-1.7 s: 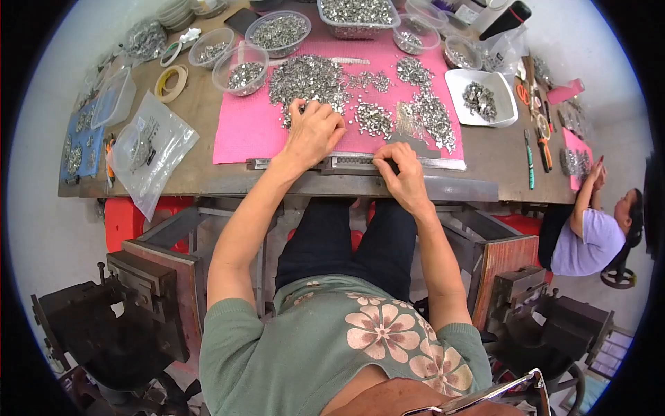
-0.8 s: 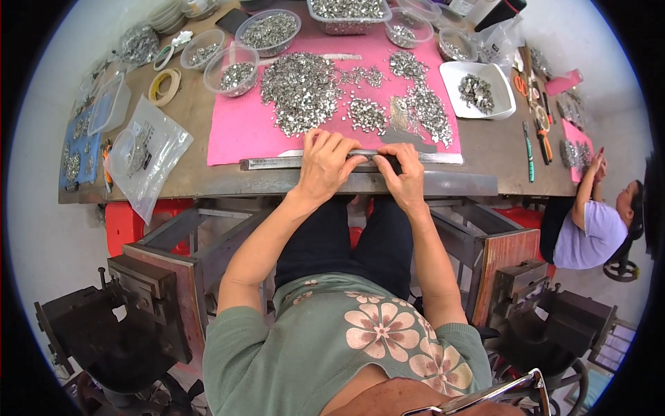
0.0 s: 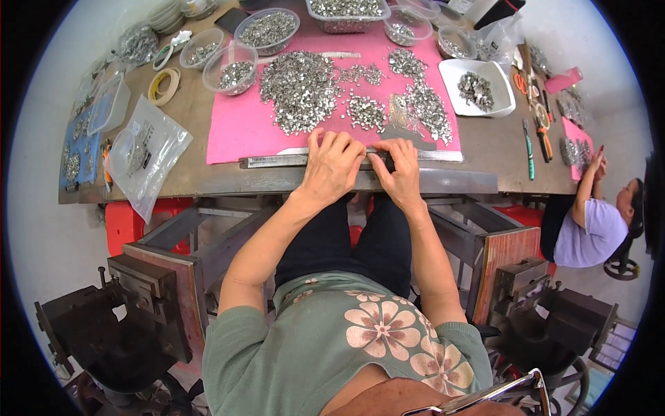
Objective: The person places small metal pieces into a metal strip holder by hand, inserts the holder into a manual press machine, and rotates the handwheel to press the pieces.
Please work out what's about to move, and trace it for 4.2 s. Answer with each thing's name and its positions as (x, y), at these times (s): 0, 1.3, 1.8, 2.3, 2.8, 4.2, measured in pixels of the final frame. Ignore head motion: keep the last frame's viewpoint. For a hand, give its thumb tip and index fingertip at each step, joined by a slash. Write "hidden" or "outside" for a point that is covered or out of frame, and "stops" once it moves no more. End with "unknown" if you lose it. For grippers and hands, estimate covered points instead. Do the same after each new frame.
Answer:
long metal strip holder: (351, 160) (352, 168) (354, 160) (351, 158) (351, 158) (338, 161)
left hand: (359, 157)/(359, 152) (327, 176)/(317, 167) (327, 166)/(314, 155) (341, 152)/(347, 135) (346, 137)/(342, 134) (331, 156)/(329, 153)
right hand: (370, 156)/(377, 146) (383, 178)/(395, 165) (391, 166)/(395, 152) (367, 140)/(368, 132) (370, 137)/(374, 133) (345, 160)/(347, 153)

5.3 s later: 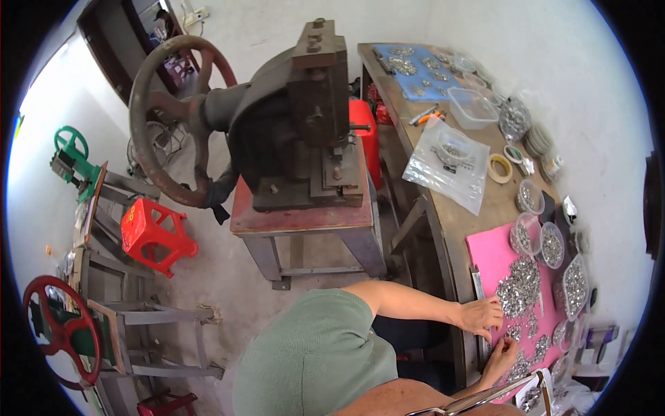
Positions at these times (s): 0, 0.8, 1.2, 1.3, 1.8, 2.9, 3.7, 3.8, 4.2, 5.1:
left hand: (484, 345)/(494, 329) (489, 340)/(501, 337) (491, 324)/(494, 323) (492, 324)/(495, 322) (494, 327)/(497, 325) (479, 334)/(484, 332) (496, 331)/(500, 331) (495, 331)/(498, 332) (493, 331)/(495, 329) (478, 341)/(484, 339)
right hand: (503, 339)/(505, 341) (494, 349)/(498, 347) (488, 357)/(492, 356) (490, 350)/(494, 349) (490, 341)/(492, 344) (480, 344)/(485, 344) (493, 345)/(497, 342) (493, 344)/(496, 342) (492, 343)/(496, 343) (482, 351)/(487, 350)

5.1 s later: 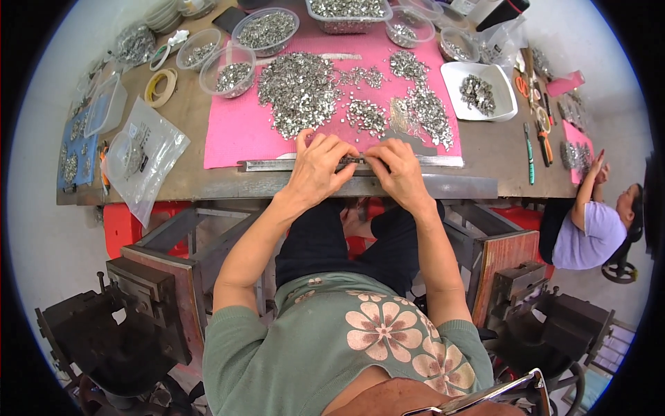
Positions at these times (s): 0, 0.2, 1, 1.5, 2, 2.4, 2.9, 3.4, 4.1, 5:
long metal strip holder: (351, 163) (352, 163) (352, 163) (352, 165) (345, 163) (352, 161) (353, 163) (366, 148) (357, 163) (357, 163)
left hand: (352, 165)/(351, 156) (353, 147)/(351, 141) (349, 137)/(345, 136) (363, 162)/(361, 157) (364, 162)/(361, 152) (376, 162)/(374, 155) (376, 157)/(371, 149) (385, 141)/(380, 135) (372, 144)/(367, 136) outside
right hand: (370, 159)/(370, 153) (377, 136)/(376, 129) (377, 146)/(379, 140) (374, 162)/(377, 157) (374, 141)/(375, 137) (389, 154)/(392, 151) (387, 157)/(388, 151) (394, 138)/(395, 132) (395, 141)/(394, 137) (413, 160)/(417, 157)

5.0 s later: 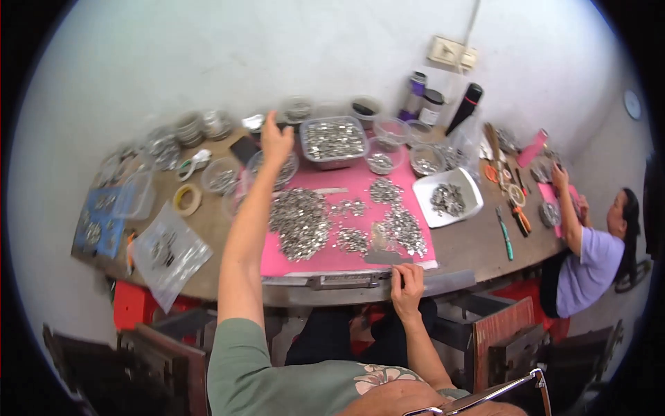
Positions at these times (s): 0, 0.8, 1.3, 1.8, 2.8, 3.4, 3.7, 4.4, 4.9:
small clear plastic tub of metal pins: (297, 110) hidden hidden hidden (499, 370) (488, 348) (447, 291) (303, 94) (311, 113)
right hand: (401, 271)/(403, 268) (389, 265)/(395, 266) (383, 264)/(389, 266) (416, 268)/(419, 267) (501, 364)/(494, 345) (489, 349)/(490, 332) (472, 312)/(448, 291) (438, 272)/(432, 270) (441, 279)/(433, 280)

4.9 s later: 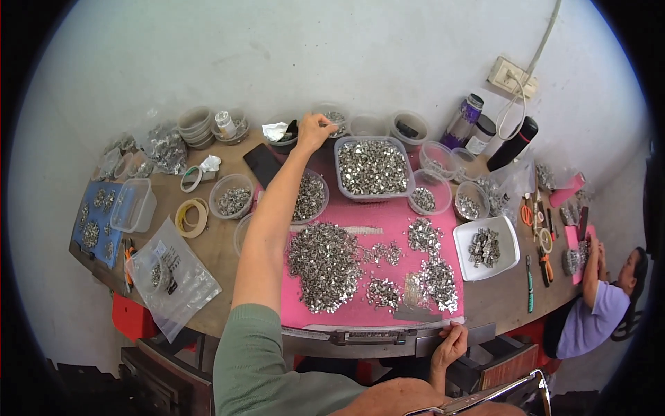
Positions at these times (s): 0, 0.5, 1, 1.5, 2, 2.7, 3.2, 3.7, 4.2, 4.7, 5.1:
long metal strip holder: (370, 337) (370, 337) (370, 329) stops
small clear plastic tub of metal pins: (330, 119) (329, 133) stops
left hand: (336, 127)/(327, 124) (355, 193)/(358, 172) (359, 336)/(355, 321) (359, 334)/(355, 319) (372, 299)/(368, 295) (383, 326)/(381, 322) (386, 324)/(385, 320) (379, 324)/(380, 319) (389, 328)/(386, 322) (385, 326)/(385, 321) (380, 325)/(381, 317)
right hand: (458, 326)/(450, 324) (454, 319)/(446, 318) (436, 321)/(436, 319) (407, 309)/(409, 306) (394, 299)/(398, 297) (399, 310)/(402, 308) (396, 299)/(400, 297) (388, 328)/(391, 323) (401, 325)/(402, 320) stops

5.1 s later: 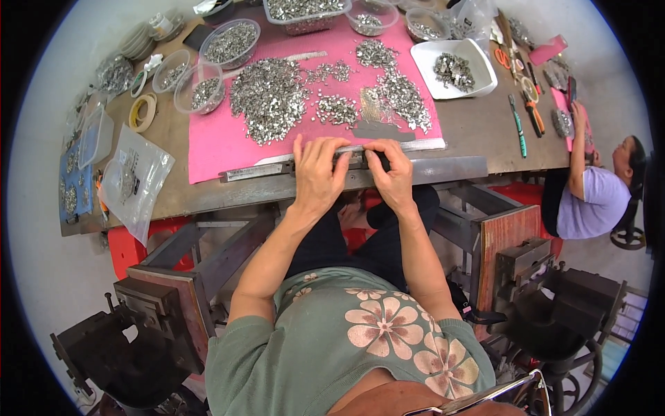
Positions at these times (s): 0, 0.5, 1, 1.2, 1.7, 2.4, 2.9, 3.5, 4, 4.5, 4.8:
long metal strip holder: (332, 162) (326, 163) (346, 159) (342, 161) (337, 166) stops
left hand: (345, 156)/(344, 145) (245, 183)/(232, 166) (349, 176)/(351, 155) (338, 169)/(338, 149) (340, 170)/(340, 154) (356, 71)/(354, 68) (322, 139)/(316, 139) (325, 133)/(323, 131) (324, 127)/(321, 123) stops
right hand: (370, 152)/(369, 147) (358, 154)/(362, 144) (379, 154)/(388, 140) (375, 164)/(376, 155) (395, 104)/(395, 100) (396, 72)/(396, 70) (388, 139)/(391, 133) (364, 158)/(366, 155) (368, 155)/(369, 151) (370, 86)/(371, 85) (373, 82)/(376, 82)

